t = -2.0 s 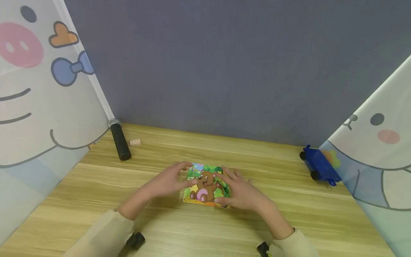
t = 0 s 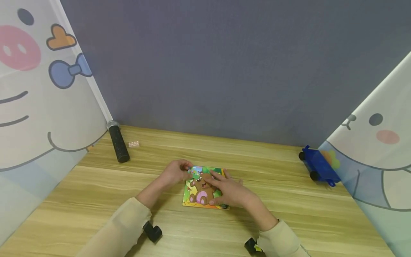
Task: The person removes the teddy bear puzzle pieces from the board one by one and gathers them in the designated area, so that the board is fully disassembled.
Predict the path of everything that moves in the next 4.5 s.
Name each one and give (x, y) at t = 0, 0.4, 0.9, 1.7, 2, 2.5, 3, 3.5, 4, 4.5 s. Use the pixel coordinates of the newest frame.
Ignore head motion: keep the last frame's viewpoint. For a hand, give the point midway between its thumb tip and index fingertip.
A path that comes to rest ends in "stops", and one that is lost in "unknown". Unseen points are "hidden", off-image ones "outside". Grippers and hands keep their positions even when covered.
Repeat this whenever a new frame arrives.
blue and green corner puzzle piece: (196, 173) (196, 173) (193, 172) (171, 168) (162, 168) (155, 168) (149, 167) (143, 167) stops
left hand: (191, 175) (191, 173) (185, 170) (165, 166) (156, 165) (147, 166) (141, 166) (134, 165) (133, 165) (136, 165)

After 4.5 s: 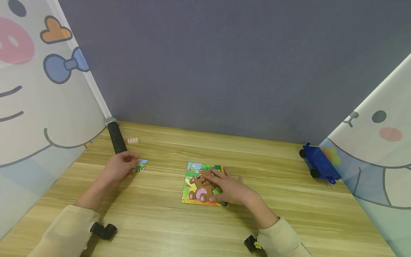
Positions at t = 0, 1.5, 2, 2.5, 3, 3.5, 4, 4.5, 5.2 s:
left hand: (135, 162) (196, 172) (199, 175) (199, 178) (200, 177) (199, 177) (200, 177) (199, 173) (194, 169)

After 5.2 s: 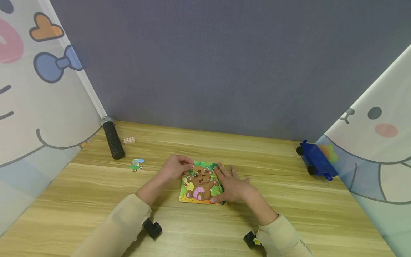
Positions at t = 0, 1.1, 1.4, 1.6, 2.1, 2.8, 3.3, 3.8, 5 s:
puzzle piece with bear's forehead and ears: (200, 168) (173, 164) (168, 163) (165, 163) (160, 162) (156, 162) stops
left hand: (191, 169) (163, 165) (158, 164) (154, 163) (149, 162) (145, 162) (154, 160) (169, 165) (206, 173)

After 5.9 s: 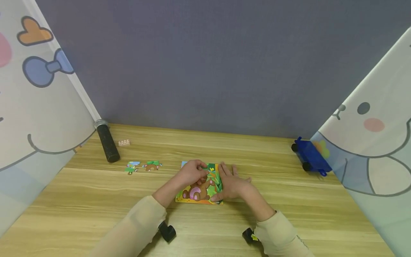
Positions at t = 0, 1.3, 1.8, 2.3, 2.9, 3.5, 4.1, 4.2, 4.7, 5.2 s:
green corner puzzle piece with yellow mark: (212, 169) (212, 170) (212, 170) (207, 165) (190, 163) (181, 163) (175, 164) stops
left hand: (207, 173) (209, 171) (208, 170) (202, 166) (185, 165) (173, 163) (168, 165) (168, 165) (166, 166) (172, 169)

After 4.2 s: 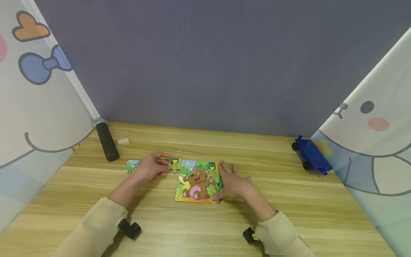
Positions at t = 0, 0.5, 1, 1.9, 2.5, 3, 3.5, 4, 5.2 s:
puzzle piece with bear's paw: (186, 178) (186, 178) (186, 178) (186, 178) (187, 179) (187, 179) (188, 179) (187, 179) (176, 179)
left hand: (168, 164) (166, 165) (172, 168) (183, 181) (183, 183) (183, 183) (184, 181) (183, 178) (168, 177)

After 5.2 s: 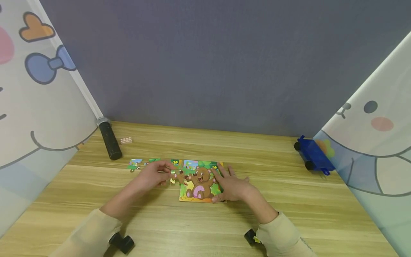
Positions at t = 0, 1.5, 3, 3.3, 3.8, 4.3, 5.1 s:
puzzle piece with bear's paw: (178, 178) (145, 178) (130, 178) stops
left hand: (170, 175) (136, 176) (121, 172) (134, 174) (146, 176) (162, 177) (184, 179)

